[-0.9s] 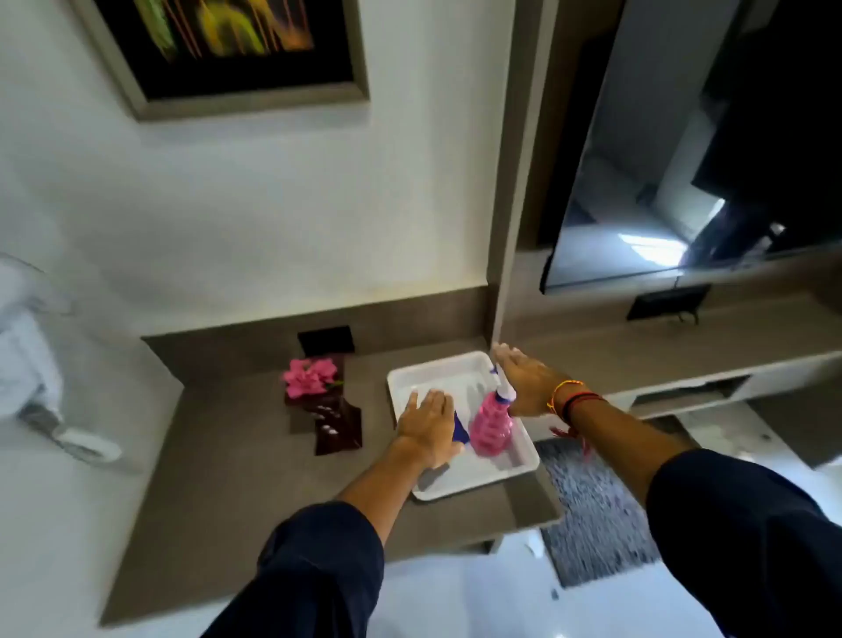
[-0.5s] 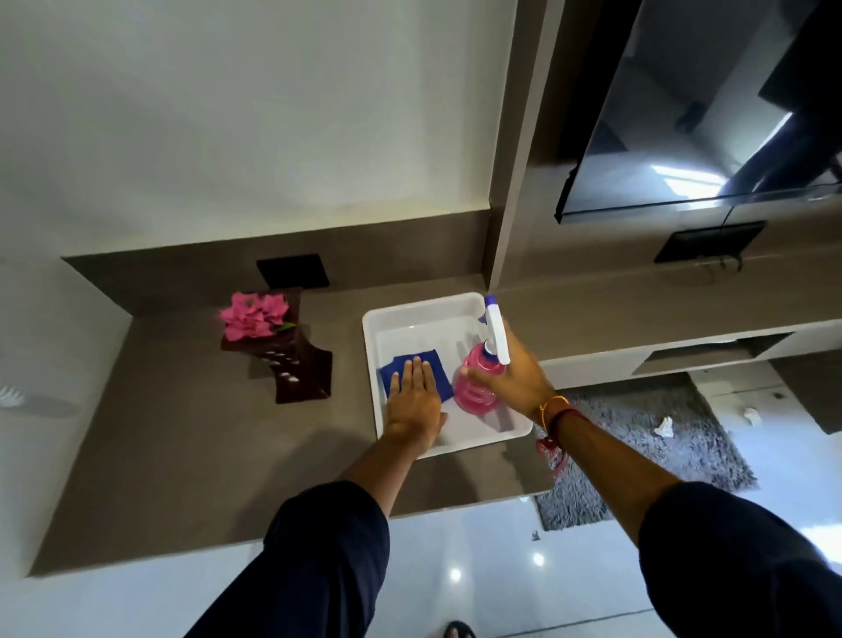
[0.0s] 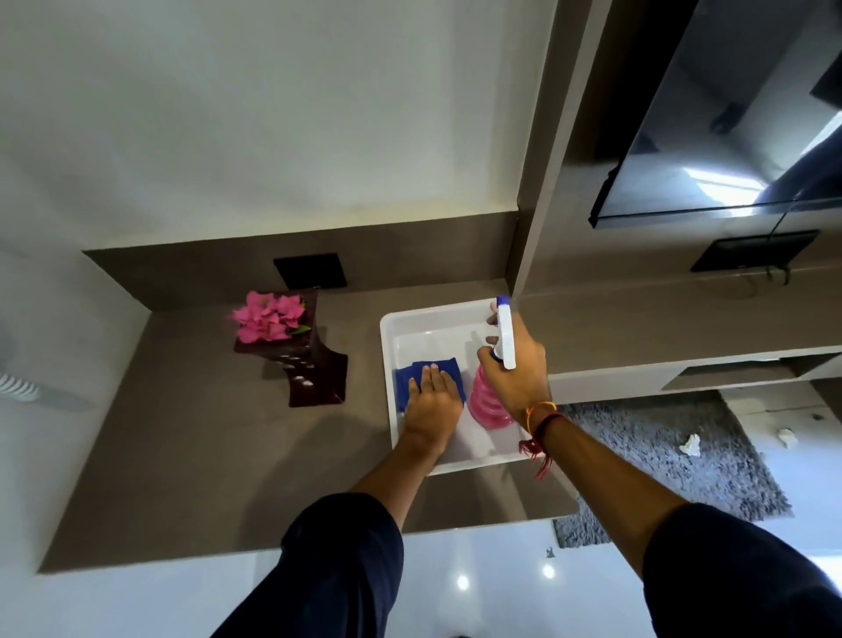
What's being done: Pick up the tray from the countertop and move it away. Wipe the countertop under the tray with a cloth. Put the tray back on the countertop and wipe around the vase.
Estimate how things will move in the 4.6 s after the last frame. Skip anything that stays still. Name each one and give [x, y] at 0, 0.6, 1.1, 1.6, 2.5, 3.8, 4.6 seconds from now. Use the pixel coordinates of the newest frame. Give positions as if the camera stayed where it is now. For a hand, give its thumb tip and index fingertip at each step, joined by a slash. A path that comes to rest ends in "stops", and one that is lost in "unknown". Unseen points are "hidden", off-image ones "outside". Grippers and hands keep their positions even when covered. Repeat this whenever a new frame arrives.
pink spray bottle: [492, 392] [351, 513] [279, 633] [412, 458] [462, 400] [422, 412] [422, 412]
blue cloth: [429, 379] [300, 416] [200, 499] [304, 428] [312, 415] [223, 439] [213, 400]
left hand: [438, 422]/[436, 378] [288, 464]/[298, 409] [194, 554]/[205, 488] [293, 476]/[305, 422] [300, 466]/[316, 406] [227, 476]/[227, 417] [228, 399]/[217, 401]
right hand: [482, 345]/[492, 316] [316, 422]/[336, 394] [251, 530]/[252, 530] [395, 377]/[404, 341] [455, 398]/[492, 285] [286, 344]/[303, 283] [280, 342]/[301, 283]

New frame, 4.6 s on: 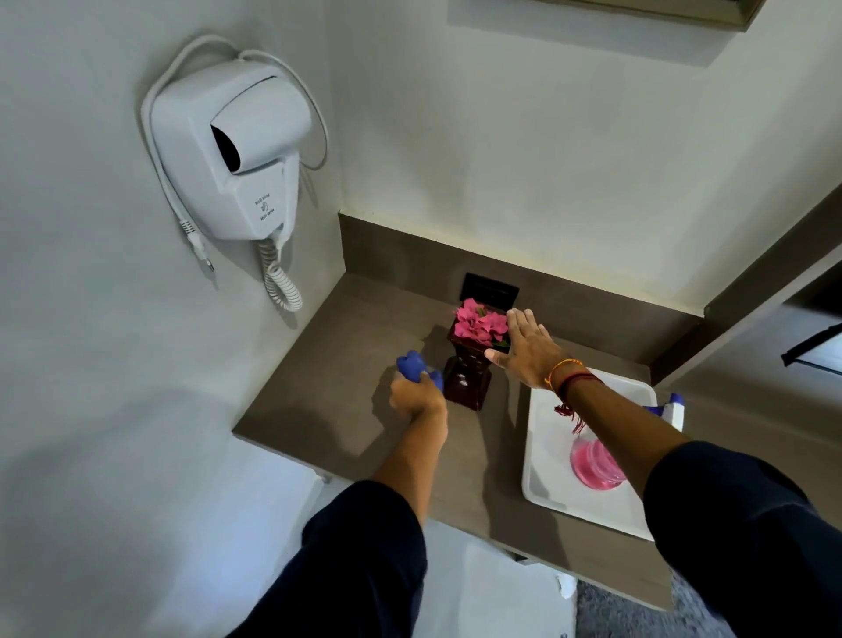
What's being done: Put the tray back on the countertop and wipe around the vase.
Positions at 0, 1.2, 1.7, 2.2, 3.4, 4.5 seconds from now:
blue cloth: [418, 370] [433, 391] [462, 393] [434, 400] [458, 359] [565, 428]
left hand: [428, 374]/[414, 371] [454, 395]/[429, 395] [511, 424]/[478, 394] [448, 410]/[437, 397] [473, 386]/[451, 357] [546, 470]/[570, 435]
right hand: [487, 350]/[513, 310] [490, 351]/[511, 312] [490, 350]/[510, 311] [491, 349]/[512, 312] [491, 349]/[512, 311] [589, 443]/[575, 442]

